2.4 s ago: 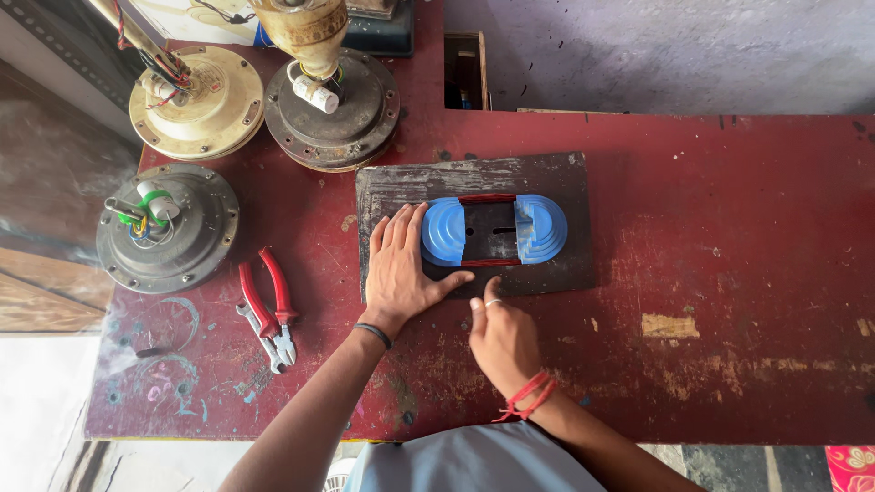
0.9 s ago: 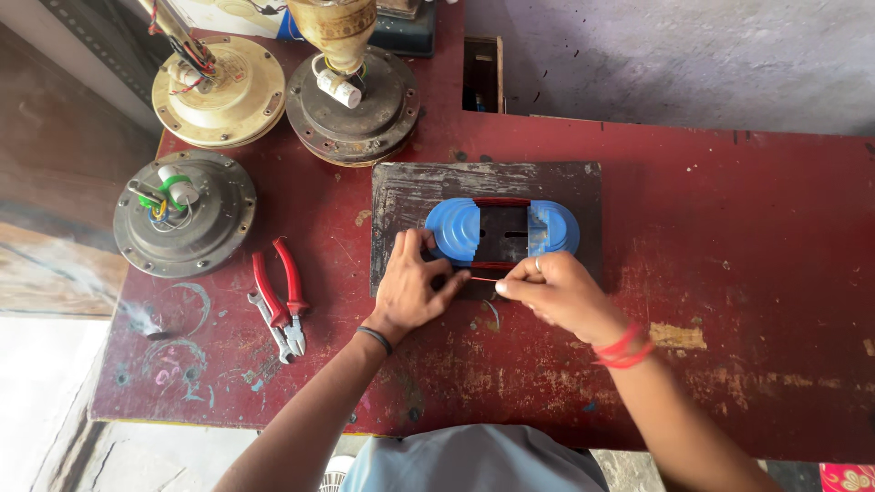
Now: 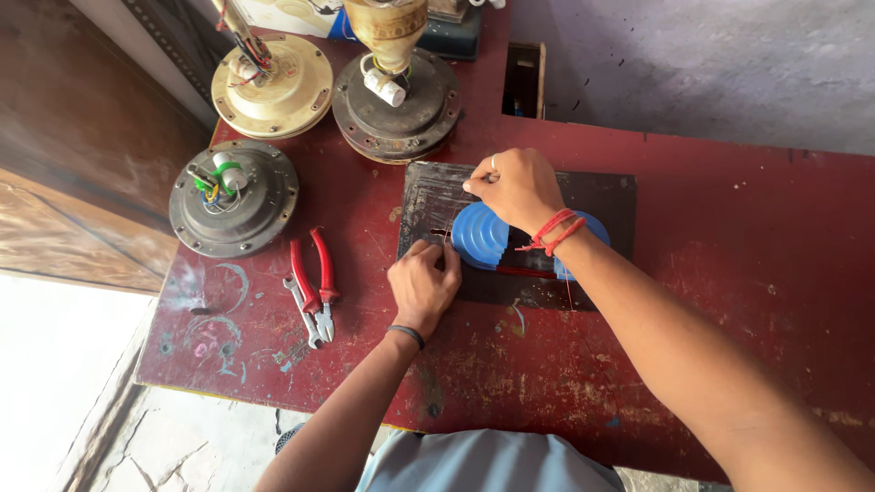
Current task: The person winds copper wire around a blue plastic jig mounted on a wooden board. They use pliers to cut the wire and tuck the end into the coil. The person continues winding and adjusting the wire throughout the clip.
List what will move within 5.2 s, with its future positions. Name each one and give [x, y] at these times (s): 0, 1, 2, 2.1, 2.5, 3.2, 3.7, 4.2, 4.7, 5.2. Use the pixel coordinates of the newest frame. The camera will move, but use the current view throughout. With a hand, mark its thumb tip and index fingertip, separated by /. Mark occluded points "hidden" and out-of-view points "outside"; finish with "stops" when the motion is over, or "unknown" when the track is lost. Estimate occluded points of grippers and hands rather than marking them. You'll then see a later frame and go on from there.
blue winding jig on dark wooden board: [522, 238] [544, 246] [540, 239] [540, 239] [535, 250] [535, 284] [532, 275] stops
thin copper wire: [451, 225] [508, 201] [579, 182] [582, 187] [574, 178] [545, 236] [560, 234] [561, 238] [552, 238] [545, 233]
left hand: [450, 246]/[441, 266] [462, 255]/[474, 208] [554, 191]/[559, 187] [565, 200]/[556, 199] [549, 186]/[547, 212] [539, 255]/[521, 253] [537, 249]/[542, 233] [536, 248]/[534, 242] [531, 229]/[537, 221] [519, 244]/[524, 238]
right hand: [467, 185]/[474, 179] [546, 186]/[563, 184] [598, 176]/[595, 180] [600, 178]/[596, 185] [620, 160]/[598, 166] [619, 207]/[623, 208] [638, 215]/[637, 219] [641, 221]/[640, 226] [642, 221]/[641, 228] [624, 211]/[628, 216]

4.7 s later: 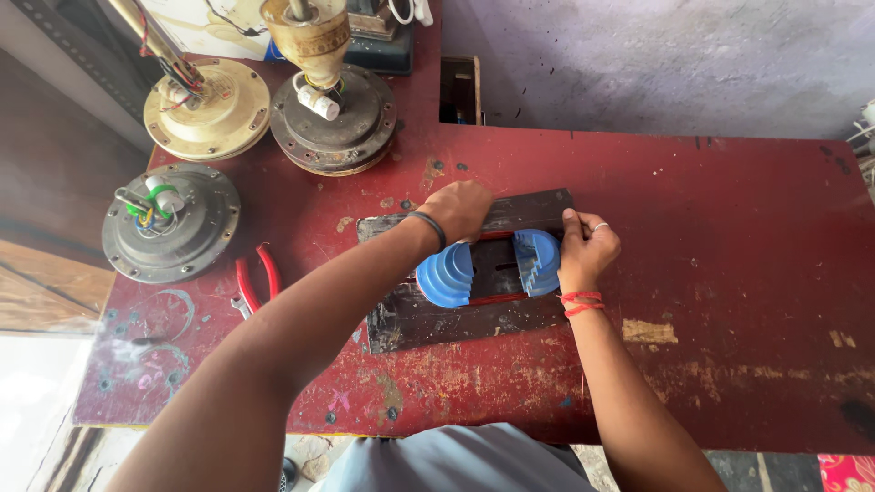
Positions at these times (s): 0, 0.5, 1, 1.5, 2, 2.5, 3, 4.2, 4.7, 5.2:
blue winding jig on dark wooden board: [477, 269] [477, 271] [478, 270] [480, 270] [476, 269] [486, 270] [493, 265] stops
red-handled pliers: [258, 284] [258, 284] [258, 284] [258, 284] [258, 284] [258, 284] [259, 305] [270, 292] stops
thin copper wire: [489, 234] [483, 230] [488, 226] [491, 227] [499, 226] [500, 220] [496, 228] stops
left hand: [469, 227]/[474, 219] [460, 242]/[465, 236] [467, 245]/[476, 225] [469, 244]/[473, 235] [485, 230]/[487, 223] stops
right hand: [570, 210]/[571, 216] [553, 202]/[558, 207] [556, 200]/[559, 205] [558, 201]/[561, 205] [564, 200]/[570, 205] [553, 146]/[560, 139] [203, 308]/[214, 301] [286, 245]/[275, 240] [259, 246]/[252, 226] [268, 236]/[254, 228]

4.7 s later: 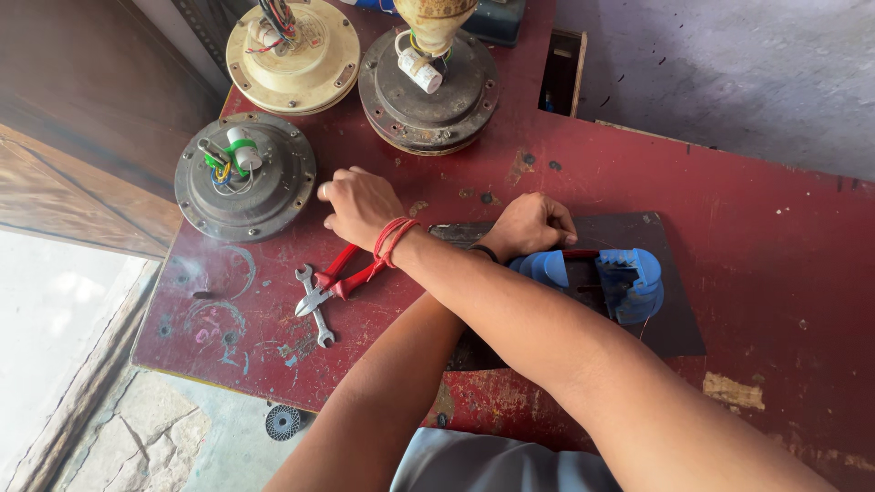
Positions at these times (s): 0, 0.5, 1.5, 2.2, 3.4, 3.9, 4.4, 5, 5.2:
blue winding jig on dark wooden board: [574, 290] [576, 288] [574, 289] [553, 297] stops
red-handled pliers: [340, 280] [340, 280] [340, 280] [340, 280] [340, 280] [331, 285] [696, 229] [638, 236] [635, 237]
thin copper wire: [580, 247] [581, 244] [578, 245] [548, 181] [562, 223] [585, 215] [585, 217] [579, 219] [577, 219]
right hand: [328, 220]/[324, 197] [336, 208]/[324, 198] [357, 191]/[350, 190] [575, 153]/[576, 158] [542, 172]/[539, 162] [357, 286]/[340, 269] [722, 253]/[680, 237] [646, 258]/[651, 219] [641, 257]/[644, 219]

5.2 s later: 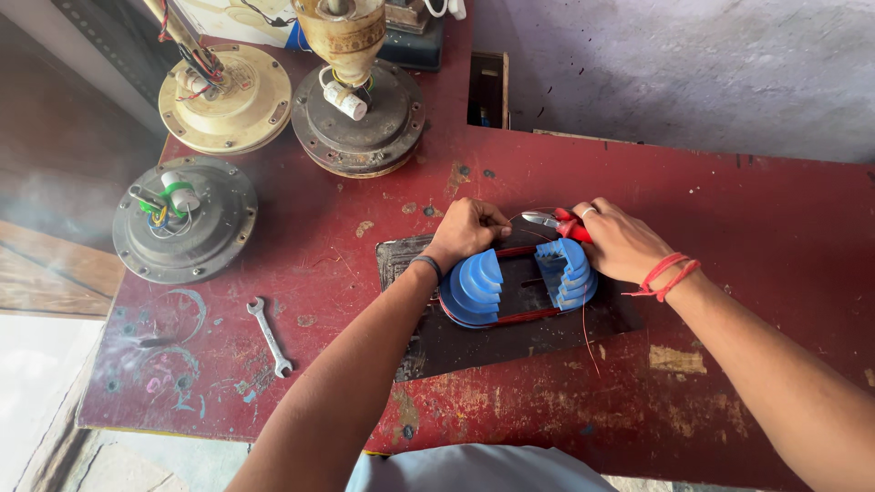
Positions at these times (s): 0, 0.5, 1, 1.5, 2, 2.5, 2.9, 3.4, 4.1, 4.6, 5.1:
red-handled pliers: [569, 227] [569, 227] [573, 231] [574, 229] [578, 232] [580, 232] [580, 232] [579, 232] [600, 221] [655, 240] [673, 267]
right hand: [579, 245]/[577, 210] [578, 243]/[577, 211] [584, 243]/[582, 218] [587, 243]/[582, 212] [599, 249]/[589, 215] [602, 250]/[589, 208] [604, 251]/[591, 217] [603, 250]/[590, 213] [614, 234]/[606, 219] [672, 264]/[675, 254] [618, 220]/[624, 192]

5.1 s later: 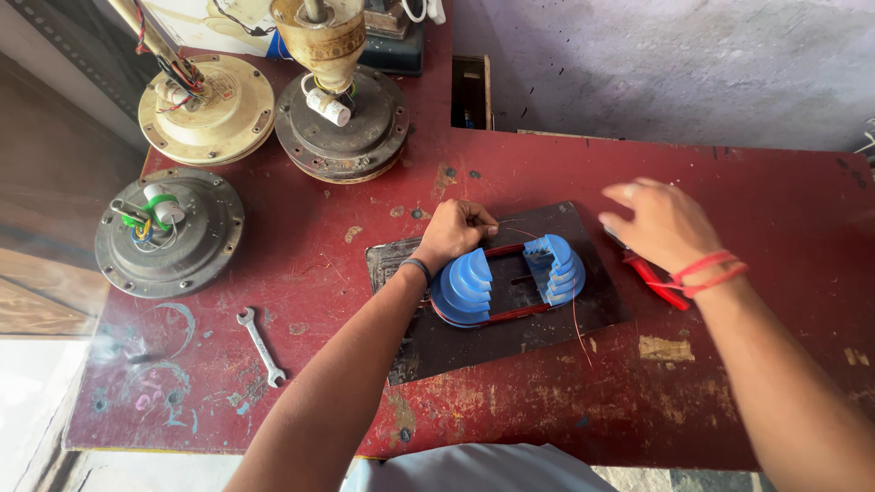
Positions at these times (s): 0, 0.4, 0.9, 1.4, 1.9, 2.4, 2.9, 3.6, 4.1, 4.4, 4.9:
blue winding jig on dark wooden board: [498, 287] [499, 286] [499, 286] [499, 287] [495, 298] [497, 315] stops
thin copper wire: [514, 221] [503, 221] [508, 211] [506, 225] [510, 224] [504, 232] [513, 232] [513, 230] [511, 234] [502, 257] [509, 254]
left hand: [491, 231]/[493, 228] [493, 228]/[494, 224] [494, 227]/[493, 223] [496, 227]/[496, 222] [498, 242]/[497, 235] [482, 286]/[480, 265] [482, 283]/[481, 262] [483, 286]/[481, 263] [481, 283]/[479, 271] [492, 282]/[490, 273] [493, 265]/[490, 264]
right hand: [602, 216]/[607, 189] [507, 215]/[507, 209] [539, 201]/[530, 204] [517, 224]/[513, 228] [539, 224]/[537, 226] [538, 230]/[536, 233] [541, 228]/[537, 231] [540, 227]/[535, 229] [538, 228]/[535, 230] [538, 228]/[537, 231] [540, 223]/[541, 224]

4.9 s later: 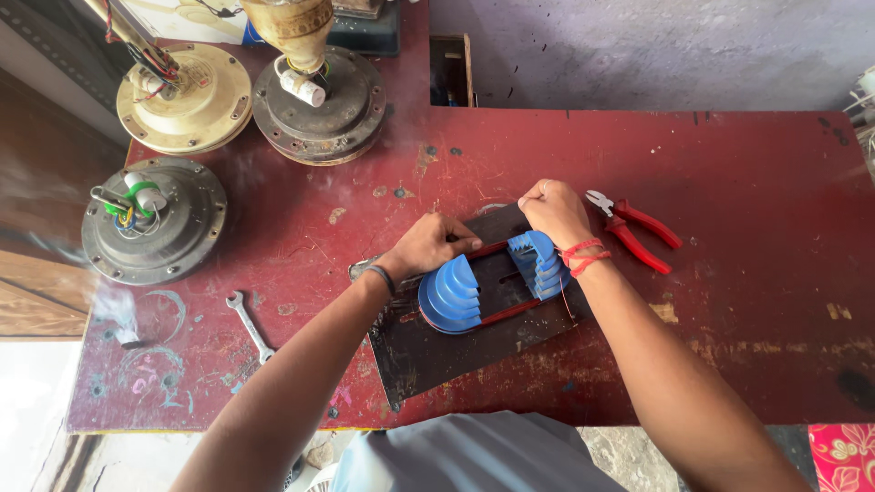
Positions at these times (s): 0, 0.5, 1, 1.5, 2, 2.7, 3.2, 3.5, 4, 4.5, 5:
right hand: [525, 202]/[527, 203] [589, 167]/[590, 170] [497, 280]/[499, 278] [503, 284]/[504, 279] [486, 290]/[499, 286] [484, 285]/[472, 275] [485, 267]/[491, 267] [479, 262]/[482, 267] [487, 262]/[487, 265] [513, 245]/[505, 245] [521, 263]/[515, 263]

